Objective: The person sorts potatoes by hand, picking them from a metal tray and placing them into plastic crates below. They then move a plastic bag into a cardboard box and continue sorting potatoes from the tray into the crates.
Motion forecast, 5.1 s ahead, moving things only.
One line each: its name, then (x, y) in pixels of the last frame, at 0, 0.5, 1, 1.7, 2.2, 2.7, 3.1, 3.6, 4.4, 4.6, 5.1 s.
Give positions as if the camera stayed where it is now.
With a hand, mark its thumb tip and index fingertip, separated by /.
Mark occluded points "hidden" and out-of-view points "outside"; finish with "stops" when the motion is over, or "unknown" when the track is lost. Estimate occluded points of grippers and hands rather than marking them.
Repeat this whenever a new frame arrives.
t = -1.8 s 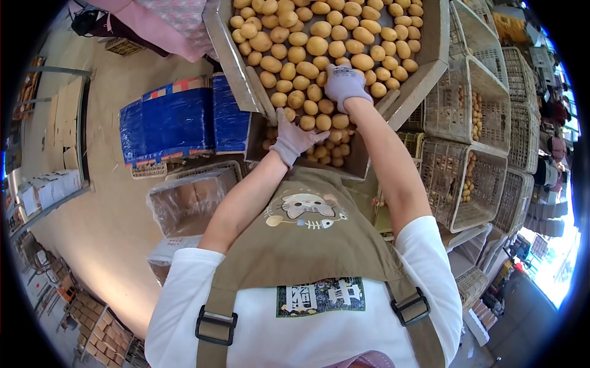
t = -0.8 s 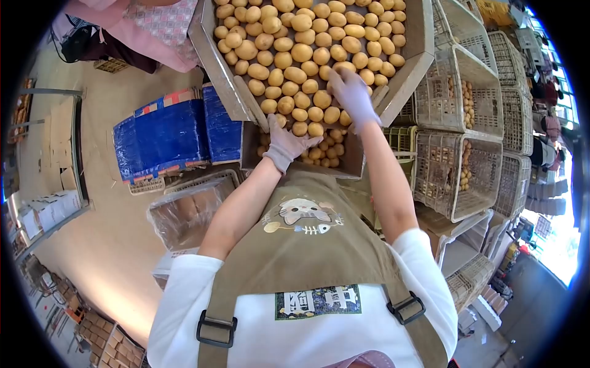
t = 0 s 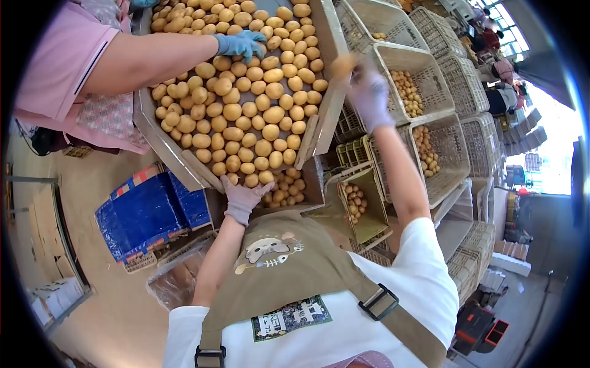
small yellow potato: hidden hidden hidden (240, 181) (240, 181) (240, 181) (256, 177) (229, 181) (431, 236) (431, 236) hidden
left hand: (221, 172)/(248, 166) (230, 170)/(248, 161) (227, 176)/(243, 163) (221, 172)/(240, 170) (216, 171)/(242, 162) (222, 173)/(247, 161) (228, 170)/(259, 158) (224, 169)/(253, 160) (229, 166)/(258, 157) stops
right hand: (340, 78)/(351, 71) (281, 175)/(275, 157) (270, 168)/(264, 149) (265, 142)/(263, 120) (259, 168)/(254, 147) (286, 140)/(284, 128) (279, 159)/(271, 145) (244, 182)/(247, 163) (370, 138)/(370, 127) (257, 109)/(255, 100) (242, 102)/(241, 92)

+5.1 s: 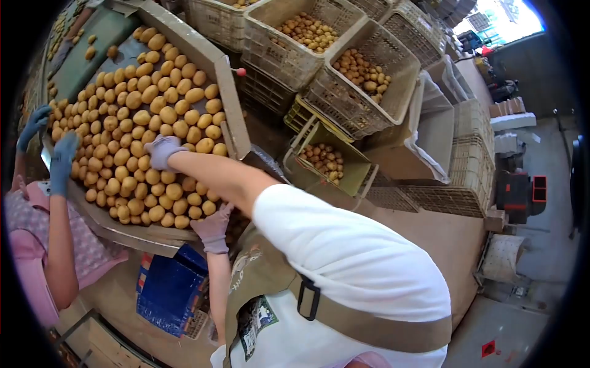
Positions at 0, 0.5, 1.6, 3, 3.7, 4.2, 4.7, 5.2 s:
yellow potato: (150, 147) (208, 62) hidden hidden hidden hidden hidden hidden
large yellow potato: hidden hidden hidden (158, 185) (158, 185) (162, 169) (153, 213) (158, 217)
left hand: (183, 213)/(201, 188) (184, 210)/(202, 186) (188, 222)/(198, 212) (184, 225)/(201, 203) (185, 222)/(195, 197) (185, 217)/(195, 193) (197, 212)/(195, 194) (186, 222)/(191, 198)
right hand: (156, 161)/(152, 152) (199, 87)/(199, 74) (211, 198)/(195, 188) (200, 183)/(190, 173) (217, 202)/(207, 195) (193, 162)/(184, 152) (197, 167)/(180, 155) (199, 194)/(186, 161)

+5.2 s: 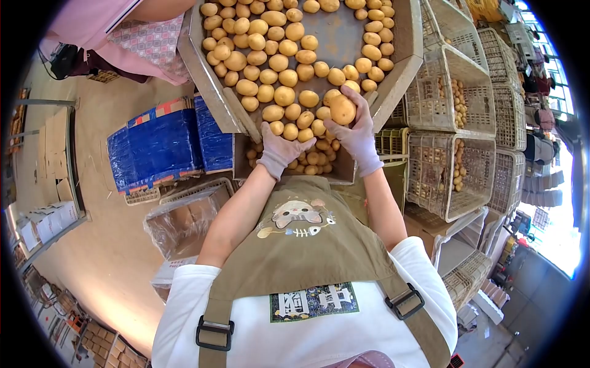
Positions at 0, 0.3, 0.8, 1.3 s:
left hand: (280, 125)/(297, 111) (313, 139)/(304, 115) (279, 116)/(300, 108) (313, 139)/(306, 116)

